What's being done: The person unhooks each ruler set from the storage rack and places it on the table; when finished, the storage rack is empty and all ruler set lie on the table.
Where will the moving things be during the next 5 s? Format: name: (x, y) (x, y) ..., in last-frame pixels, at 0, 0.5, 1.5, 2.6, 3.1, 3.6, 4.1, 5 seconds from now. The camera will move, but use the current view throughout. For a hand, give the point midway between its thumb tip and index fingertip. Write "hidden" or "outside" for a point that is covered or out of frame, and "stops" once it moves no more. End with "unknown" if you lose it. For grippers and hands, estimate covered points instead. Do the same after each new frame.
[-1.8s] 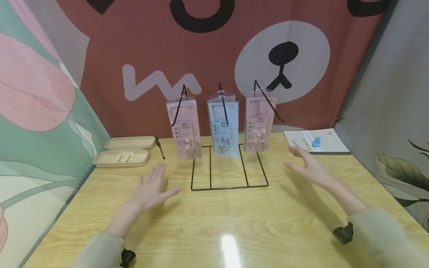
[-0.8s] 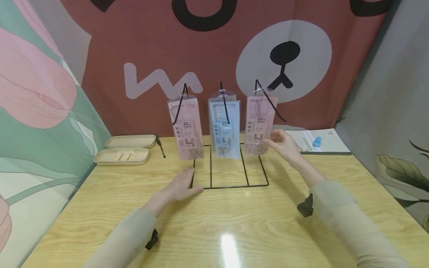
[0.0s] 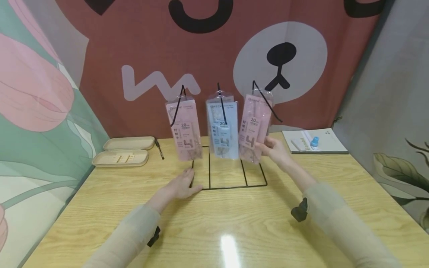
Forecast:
pink ruler set: (255, 128) (263, 148) (303, 181) (290, 187) stops
grey ruler set: hidden (254, 118) (254, 118) (254, 118) (254, 118) (255, 123) (258, 132) (292, 169)
right hand: (257, 141) (268, 161) (313, 186) (287, 154) (269, 139) (257, 136) (260, 147) (300, 188)

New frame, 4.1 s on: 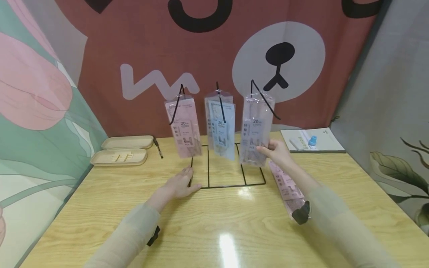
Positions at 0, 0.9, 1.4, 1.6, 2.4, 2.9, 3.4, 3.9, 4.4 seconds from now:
grey ruler set: (257, 131) (289, 168) (329, 174) (329, 180) (317, 187) stops
blue ruler set: (223, 130) (223, 130) (223, 130) (223, 130) (223, 130) (223, 130) (223, 130) (222, 132) (222, 145)
right hand: (259, 146) (298, 187) (340, 182) (340, 185) (300, 163) (257, 150) (236, 142) (226, 146) (229, 160)

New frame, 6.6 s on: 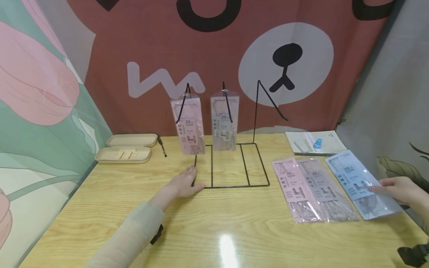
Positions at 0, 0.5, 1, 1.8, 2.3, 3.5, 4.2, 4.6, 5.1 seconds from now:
pink ruler set: (189, 127) (189, 127) (189, 127) (189, 127) (189, 127) (191, 130) (179, 158) (149, 157) (167, 188)

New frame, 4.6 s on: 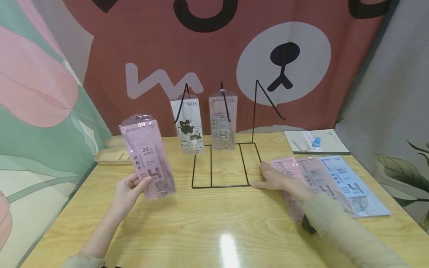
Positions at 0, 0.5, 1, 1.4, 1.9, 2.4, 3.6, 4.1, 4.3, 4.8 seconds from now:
pink ruler set: (148, 158) (166, 188) (172, 191) stops
white ruler set with black cat print: (188, 127) (188, 127) (188, 127) (188, 127) (188, 127) (188, 126) (178, 155) (140, 157) (136, 172) (139, 191)
left hand: (154, 177) (164, 193) (160, 175) (173, 154) (183, 141) (188, 139) (182, 172) (140, 176) (132, 185) (132, 199)

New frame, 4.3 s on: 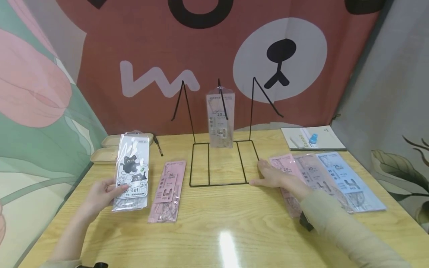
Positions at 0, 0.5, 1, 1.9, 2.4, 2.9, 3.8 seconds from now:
white ruler set with black cat print: (132, 172) (136, 191) (140, 191) stops
left hand: (129, 185) (129, 200) (147, 167) (199, 142) (215, 135) (222, 141) unknown

